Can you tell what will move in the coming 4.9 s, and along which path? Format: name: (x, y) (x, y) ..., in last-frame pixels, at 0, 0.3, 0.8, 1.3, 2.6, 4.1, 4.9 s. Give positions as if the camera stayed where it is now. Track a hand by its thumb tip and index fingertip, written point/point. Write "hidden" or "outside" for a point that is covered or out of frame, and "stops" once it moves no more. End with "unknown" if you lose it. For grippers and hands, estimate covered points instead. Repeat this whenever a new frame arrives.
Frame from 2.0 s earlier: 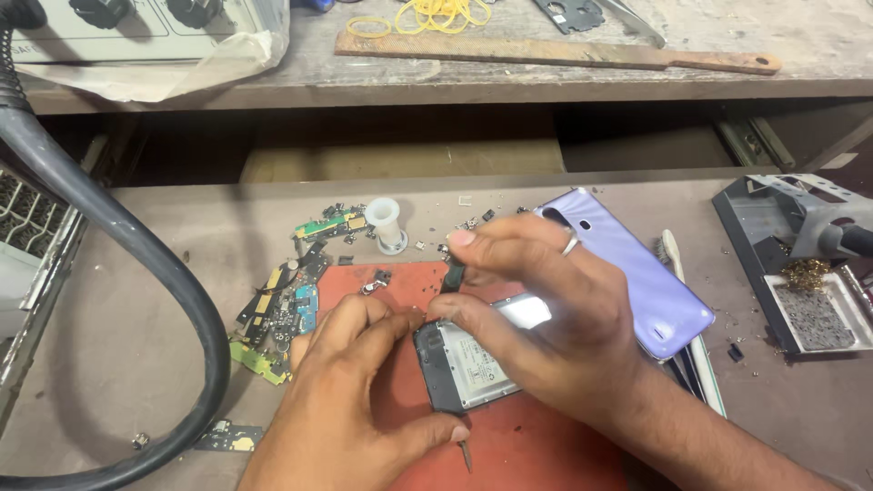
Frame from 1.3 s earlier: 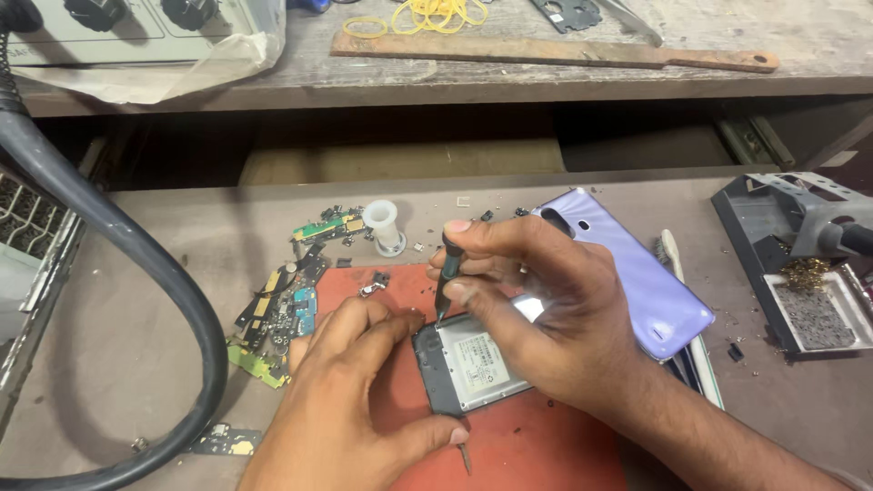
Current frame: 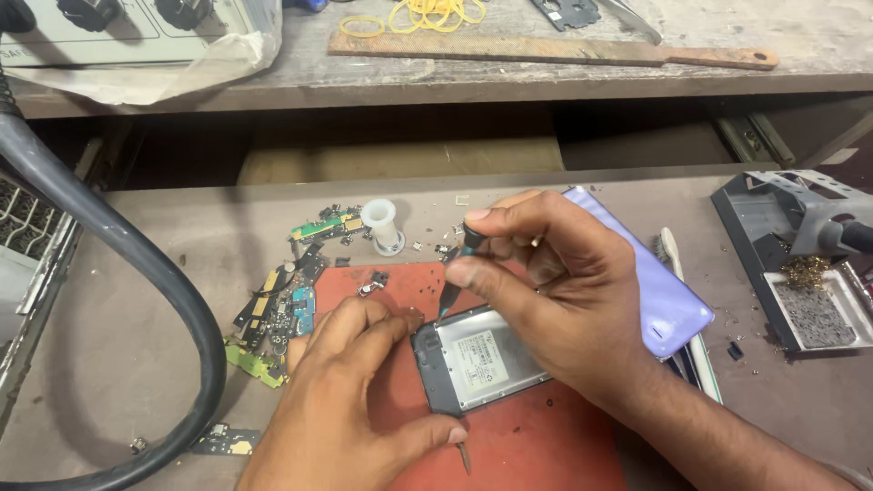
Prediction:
right hand: (460, 273)/(470, 224) (456, 293)/(459, 233) (454, 296)/(464, 240) (463, 287)/(476, 228) (456, 288)/(469, 229) (462, 285)/(464, 235) (454, 283)/(464, 234)

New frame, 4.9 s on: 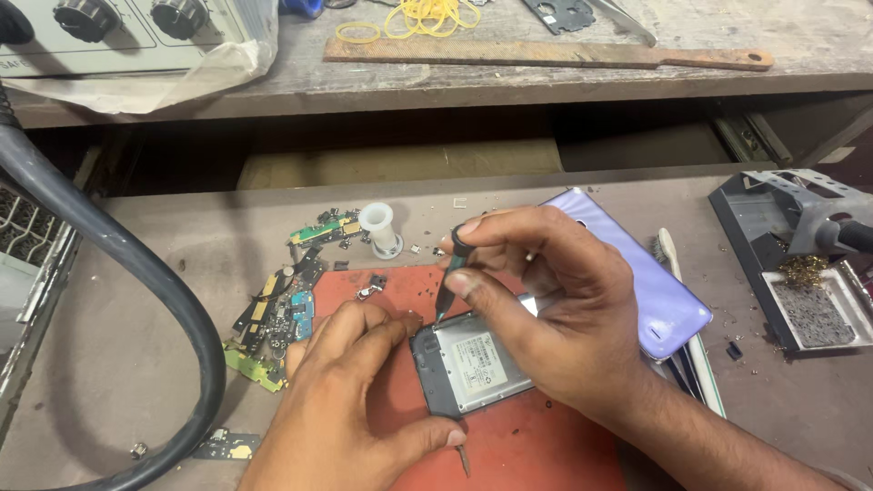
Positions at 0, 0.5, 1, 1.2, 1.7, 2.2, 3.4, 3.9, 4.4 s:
black and teal precision screwdriver: (452, 274) (451, 273) (452, 268) (461, 267) (484, 245) (489, 236) (498, 238) (501, 238) (501, 246)
left hand: (455, 445)/(415, 323) (452, 441)/(415, 323) (454, 446)/(413, 325) (457, 435)/(411, 321) (424, 336)/(427, 321) (421, 343)/(424, 324) (409, 293)/(403, 286) (396, 294)/(407, 274) (449, 435)/(409, 315)
right hand: (452, 283)/(462, 235) (465, 289)/(465, 237) (448, 302)/(467, 226) (460, 288)/(477, 222) (482, 258)/(510, 194) (490, 248)/(519, 183) (498, 246)/(527, 182) (499, 246)/(533, 180) (494, 256)/(531, 188)

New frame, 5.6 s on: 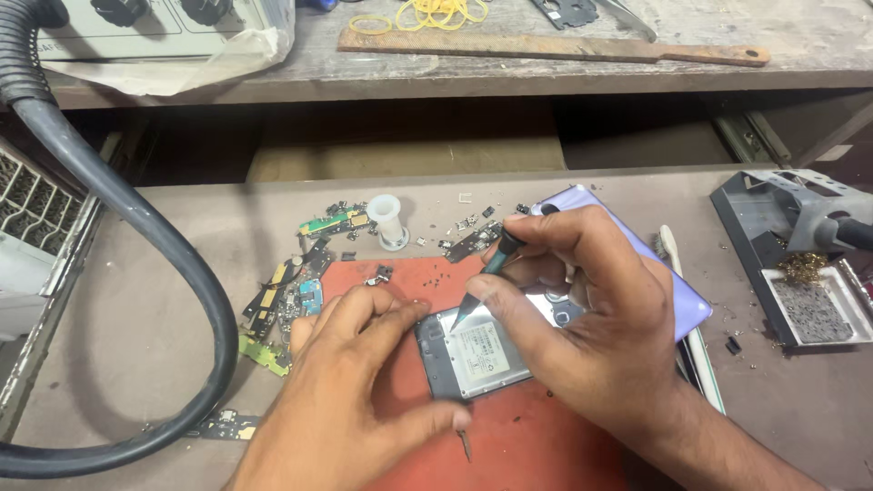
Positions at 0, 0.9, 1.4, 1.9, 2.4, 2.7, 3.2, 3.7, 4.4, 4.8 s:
black and teal precision screwdriver: (486, 276) (472, 292) (461, 298) (464, 283) (466, 279) (461, 280) (455, 296) (465, 279) (470, 264) (456, 262)
left hand: (455, 427)/(417, 316) (451, 429)/(418, 313) (458, 430)/(417, 316) (455, 430)/(419, 311) (455, 432)/(419, 312) (456, 430)/(418, 314) (457, 430)/(420, 315) (457, 429)/(420, 315) (438, 395)/(402, 304) (444, 394)/(405, 295)
right hand: (485, 284)/(514, 229) (465, 309)/(492, 256) (467, 307)/(482, 277) (470, 296)/(475, 247) (467, 292)/(474, 239) (477, 289)/(470, 243) (472, 304)/(473, 271) (485, 287)/(483, 242) (473, 281)/(492, 218) (465, 297)/(469, 225)

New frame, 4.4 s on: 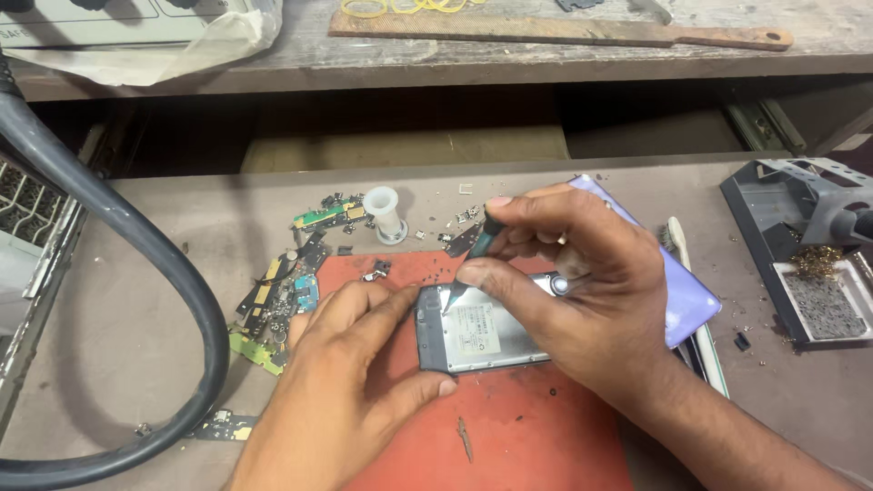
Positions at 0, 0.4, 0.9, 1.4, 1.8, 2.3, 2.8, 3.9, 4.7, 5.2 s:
black and teal precision screwdriver: (473, 259) (459, 257) (462, 256) (467, 254) (463, 253) (464, 255) (474, 259) (473, 258) (477, 259) (498, 238)
right hand: (476, 277)/(496, 212) (468, 292)/(472, 219) (463, 294)/(474, 218) (467, 283)/(483, 212) (465, 291)/(476, 216) (461, 290)/(476, 218) (471, 269)/(492, 214) (486, 255)/(487, 207) (483, 268)/(493, 211) (491, 250)/(526, 170)

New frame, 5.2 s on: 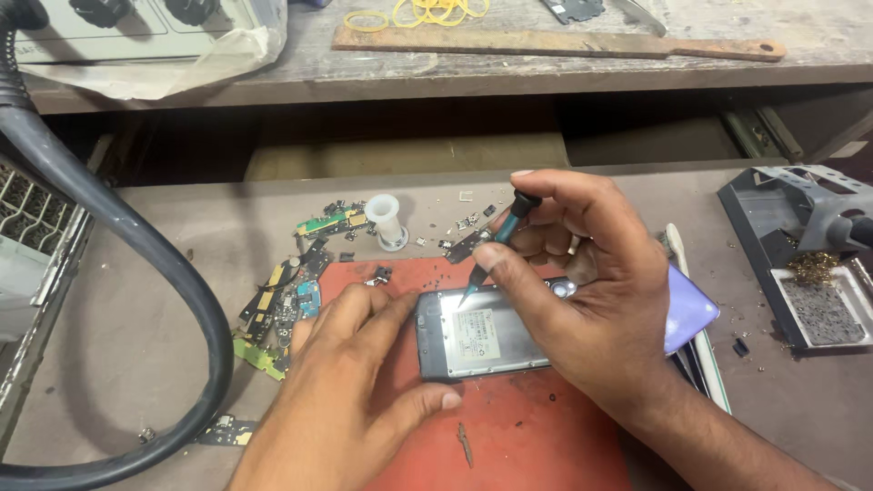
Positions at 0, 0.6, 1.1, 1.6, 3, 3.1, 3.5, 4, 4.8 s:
black and teal precision screwdriver: (495, 245) (499, 243) (501, 241) (504, 244) (475, 280) (474, 281) (476, 279) (462, 302) (455, 296)
left hand: (455, 400)/(410, 290) (419, 329)/(431, 318) (431, 327)/(433, 302) (393, 282)/(408, 265) (441, 397)/(410, 288) stops
right hand: (488, 257)/(522, 179) (488, 252)/(518, 184) (490, 248)/(521, 179) (493, 248)/(523, 178) (468, 296)/(495, 233) (467, 297)/(493, 233) (470, 292)/(496, 232) (453, 325)/(472, 273) (470, 310)/(468, 268)

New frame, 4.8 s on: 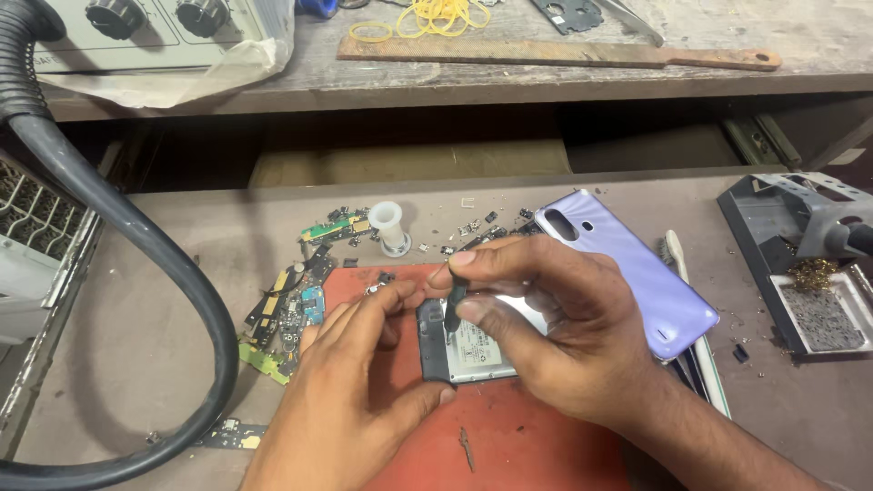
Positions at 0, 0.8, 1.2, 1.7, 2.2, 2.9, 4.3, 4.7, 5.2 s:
black and teal precision screwdriver: (454, 300) (460, 296) (462, 296) (462, 284) (458, 296) (472, 296) (450, 303) (454, 293) (454, 292)
right hand: (469, 314)/(467, 273) (475, 306)/(473, 263) (481, 303)/(479, 261) (477, 310)/(478, 253) (463, 333)/(473, 274) (483, 300)/(492, 265) (467, 322)/(464, 281) (467, 307)/(465, 256) (470, 311)/(464, 259)

